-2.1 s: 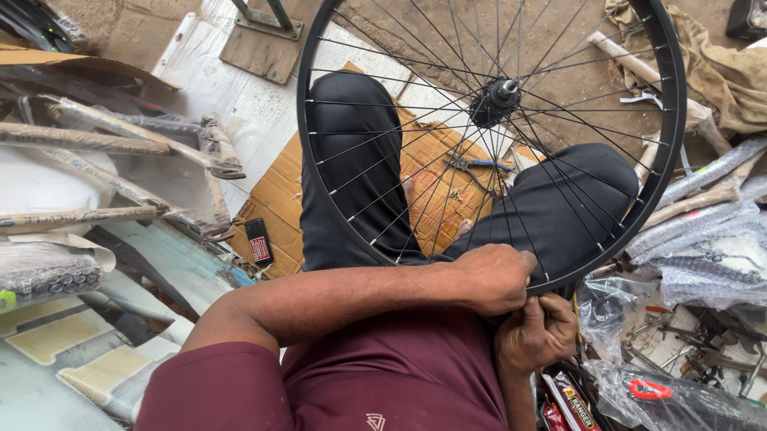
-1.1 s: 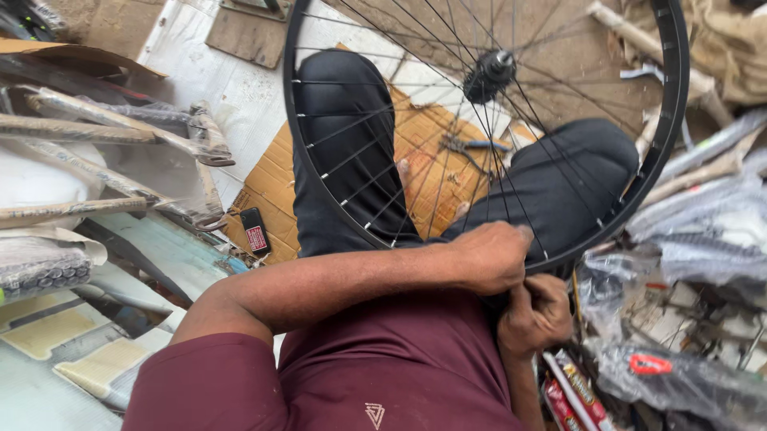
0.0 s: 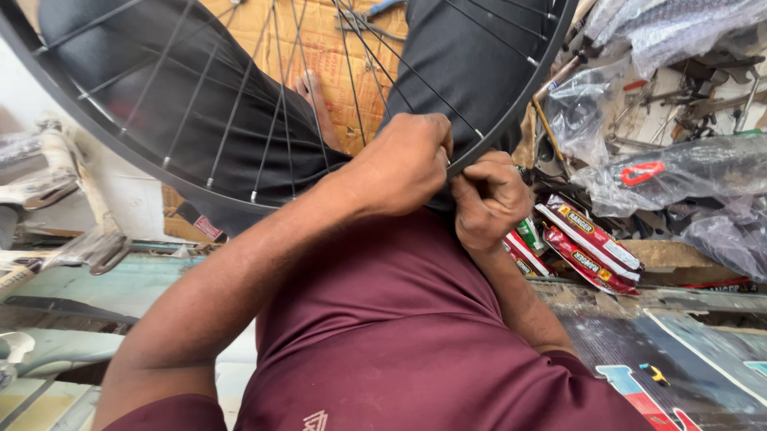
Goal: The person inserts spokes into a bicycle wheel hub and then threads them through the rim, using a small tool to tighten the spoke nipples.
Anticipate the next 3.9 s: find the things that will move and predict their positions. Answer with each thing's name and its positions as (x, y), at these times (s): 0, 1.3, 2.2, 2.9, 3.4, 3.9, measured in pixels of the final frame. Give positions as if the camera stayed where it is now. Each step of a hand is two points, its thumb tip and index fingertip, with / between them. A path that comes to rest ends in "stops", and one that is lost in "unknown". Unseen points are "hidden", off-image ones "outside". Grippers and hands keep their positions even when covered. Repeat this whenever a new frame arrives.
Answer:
black spoked bicycle wheel: (300, 60) outside outside outside outside outside
left hand: (434, 149)/(437, 156) (446, 171)/(432, 165) (449, 167)/(425, 167) (379, 157)/(374, 147) (381, 177)/(354, 177) (382, 181)/(359, 174)
right hand: (451, 172)/(469, 172) (443, 184)/(460, 176) (383, 32)/outside outside (393, 56)/(413, 37) (429, 74)/(440, 52)

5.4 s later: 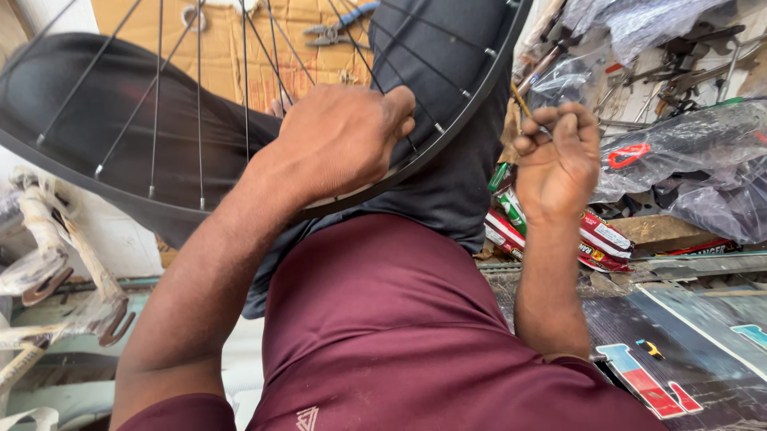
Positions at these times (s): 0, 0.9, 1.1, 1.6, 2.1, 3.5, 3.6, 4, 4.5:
black spoked bicycle wheel: (246, 60) (253, 84) (256, 86) (269, 94) (276, 94) (228, 15) (220, 20) (214, 17) outside
left hand: (405, 125)/(387, 122) (403, 149)/(396, 133) (405, 152)/(400, 140) (407, 147)/(401, 122) (410, 151)/(403, 135) (412, 148)/(401, 143) (412, 141)/(394, 142) (414, 137)/(389, 141) (410, 141)/(388, 146)
right hand: (568, 122)/(563, 109) (422, 174)/(440, 172) (421, 172)/(441, 175) (432, 175)/(448, 178) (417, 178)/(439, 179) (412, 163)/(442, 128) (408, 163)/(437, 127) stops

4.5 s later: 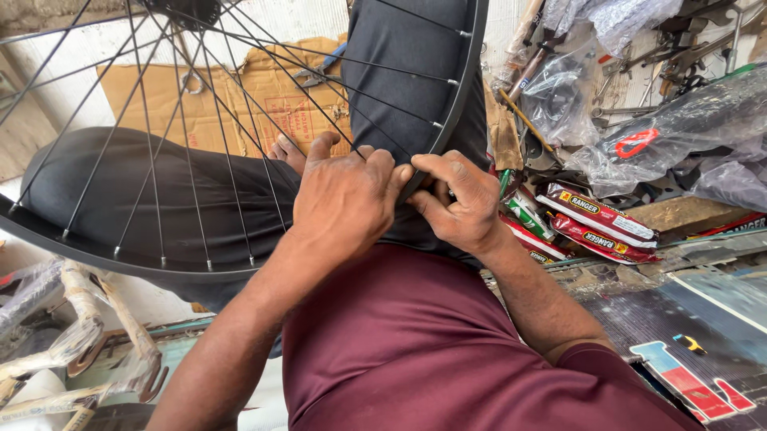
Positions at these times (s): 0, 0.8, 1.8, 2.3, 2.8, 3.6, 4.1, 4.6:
black spoked bicycle wheel: (216, 66) (181, 19) (288, 34) (288, 32) (310, 57) (317, 83) (340, 96) (364, 109)
left hand: (401, 172)/(382, 179) (407, 176)/(378, 189) (381, 235)/(378, 229) (389, 236)/(385, 230) (388, 244)/(388, 240) (389, 249)/(385, 242) unknown
right hand: (408, 189)/(419, 156) (451, 155)/(464, 125) outside (216, 103)/(193, 76) (246, 108)/(212, 74) (267, 94)/(253, 64) unknown

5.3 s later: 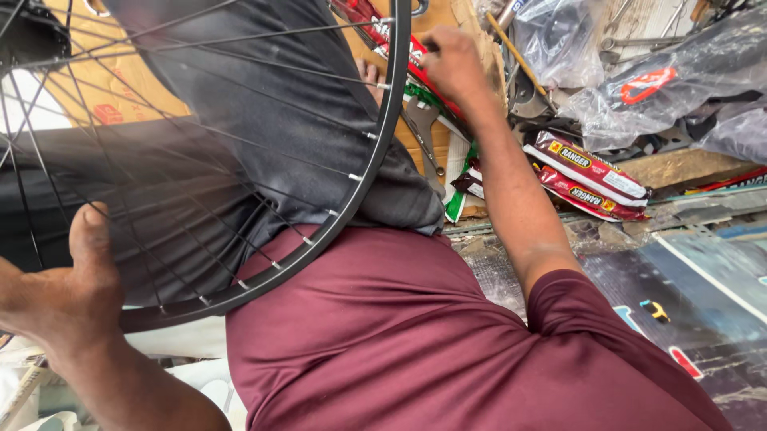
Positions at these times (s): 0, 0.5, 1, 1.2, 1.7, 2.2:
black spoked bicycle wheel: (132, 108) (99, 24) (65, 9) (82, 4) outside (215, 64)
round metal spoke wrench: (179, 28) (179, 28) (179, 28) (224, 15) hidden hidden
left hand: (93, 236)/(1, 225) (137, 180)/(24, 144) (136, 151)/outside (145, 151)/(5, 123) (169, 185)/(33, 143) (235, 233)/(125, 177)
right hand: (429, 52)/(428, 40) (328, 34)/(324, 20) outside outside (348, 27)/outside outside

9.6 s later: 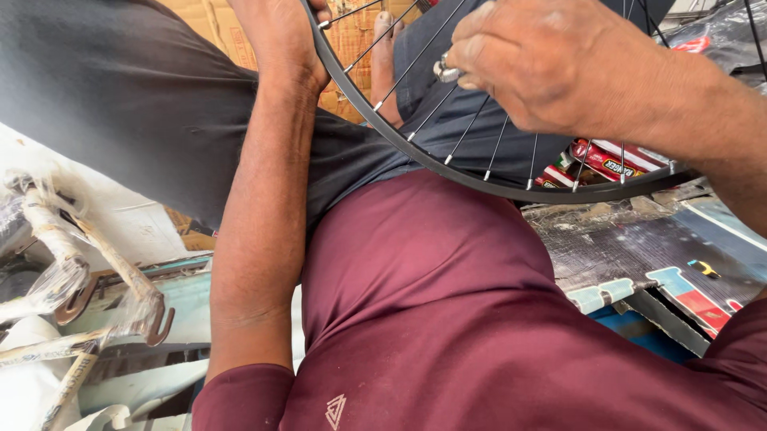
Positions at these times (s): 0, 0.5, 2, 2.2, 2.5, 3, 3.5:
black spoked bicycle wheel: (539, 60) hidden (578, 37) (585, 39) (580, 34) (582, 41) (567, 48)
round metal spoke wrench: (448, 68) (429, 104) (425, 116) (430, 116) (428, 114) (422, 124) (415, 122)
right hand: (467, 82)/(454, 64) (465, 117)/(434, 104) (452, 137)/(420, 119) (444, 124)/(420, 103) (441, 145)/(423, 122) (436, 118)/(429, 104) (433, 134)/(431, 127)

